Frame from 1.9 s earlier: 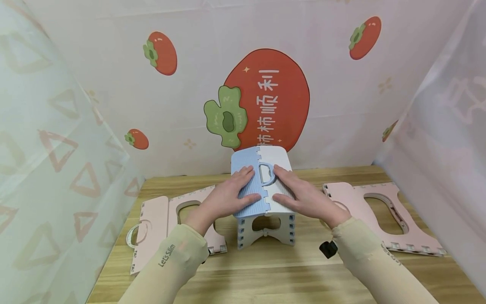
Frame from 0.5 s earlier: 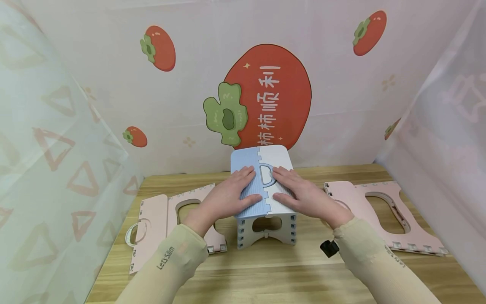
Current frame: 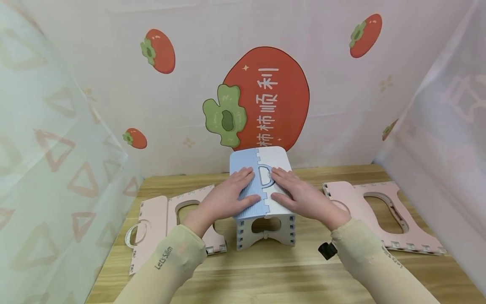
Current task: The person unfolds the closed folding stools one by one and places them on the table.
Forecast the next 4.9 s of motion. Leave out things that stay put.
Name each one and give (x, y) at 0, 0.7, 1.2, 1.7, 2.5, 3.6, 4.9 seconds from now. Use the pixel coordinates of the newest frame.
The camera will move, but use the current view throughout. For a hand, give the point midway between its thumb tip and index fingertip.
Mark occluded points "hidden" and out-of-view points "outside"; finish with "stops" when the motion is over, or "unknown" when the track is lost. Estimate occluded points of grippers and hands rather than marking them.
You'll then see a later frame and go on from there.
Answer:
left hand: (254, 186) (247, 178) (248, 173) (248, 169) (247, 174) (246, 184) (246, 190)
right hand: (269, 186) (267, 188) (258, 203) (254, 208) (259, 212) (279, 213) (286, 203)

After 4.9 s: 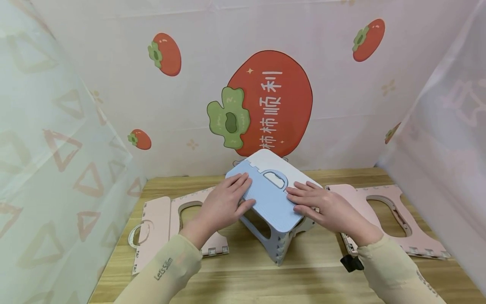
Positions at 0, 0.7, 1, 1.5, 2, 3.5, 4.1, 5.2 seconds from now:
blue and white folding stool: (273, 202) (271, 200) (269, 200) (270, 199) (270, 195) (272, 184) (272, 181) (272, 180)
left hand: (249, 191) (249, 196) (249, 198) (245, 197) (246, 191) (252, 186) (253, 183) (253, 181)
right hand: (288, 205) (289, 202) (285, 208) (286, 204) (289, 200) (296, 186) (295, 181) (295, 178)

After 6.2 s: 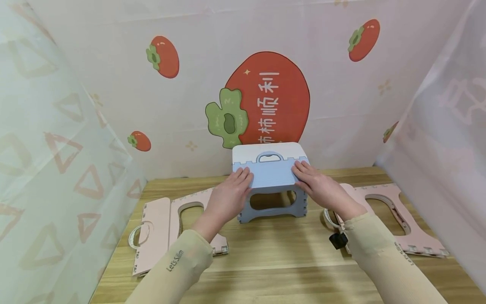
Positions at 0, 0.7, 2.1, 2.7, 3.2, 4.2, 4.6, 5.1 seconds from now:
left hand: (248, 183) (238, 192) (194, 214) (179, 228) (174, 240) (168, 244) (164, 245) (153, 247)

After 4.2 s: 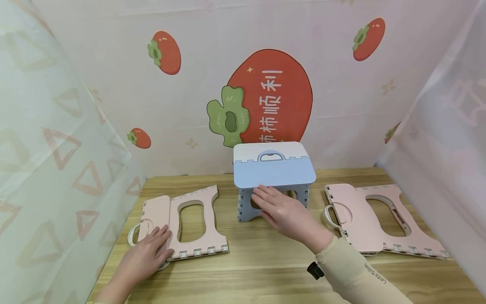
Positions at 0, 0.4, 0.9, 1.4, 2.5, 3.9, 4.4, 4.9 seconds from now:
left hand: (168, 242) (164, 243) (152, 245) (146, 242) (122, 231) (123, 229) (128, 223) (128, 223)
right hand: (253, 207) (240, 219) (227, 235) (213, 247) (200, 258) (188, 252) (191, 248) (193, 247)

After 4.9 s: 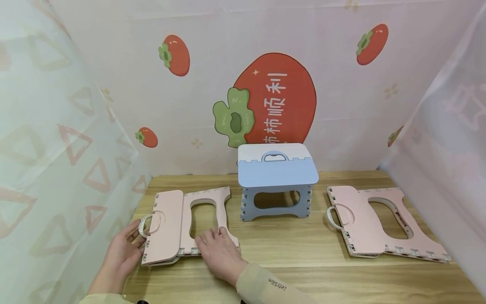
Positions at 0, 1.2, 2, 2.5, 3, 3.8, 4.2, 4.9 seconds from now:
pink folding stool: (187, 225) (190, 221) (190, 219) (190, 219) (190, 217) (190, 214) (190, 212) (193, 209)
left hand: (134, 218) (137, 219) (137, 216) (137, 213) (138, 208) (139, 202) (141, 198) (145, 192)

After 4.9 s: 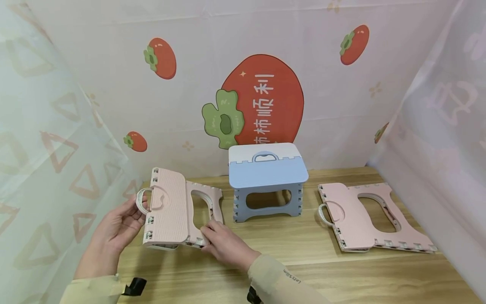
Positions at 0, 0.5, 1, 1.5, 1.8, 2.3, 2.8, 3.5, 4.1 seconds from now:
pink folding stool: (185, 212) (185, 210) (187, 209) (188, 206) (188, 205) (190, 203) (192, 200) (196, 198) (199, 196)
left hand: (134, 197) (139, 191) (142, 185) (147, 180) (149, 178) (154, 176) (159, 173) (167, 170) (172, 168)
right hand: (196, 245) (197, 244) (197, 244) (199, 244) (198, 242) (196, 238) (197, 236) stops

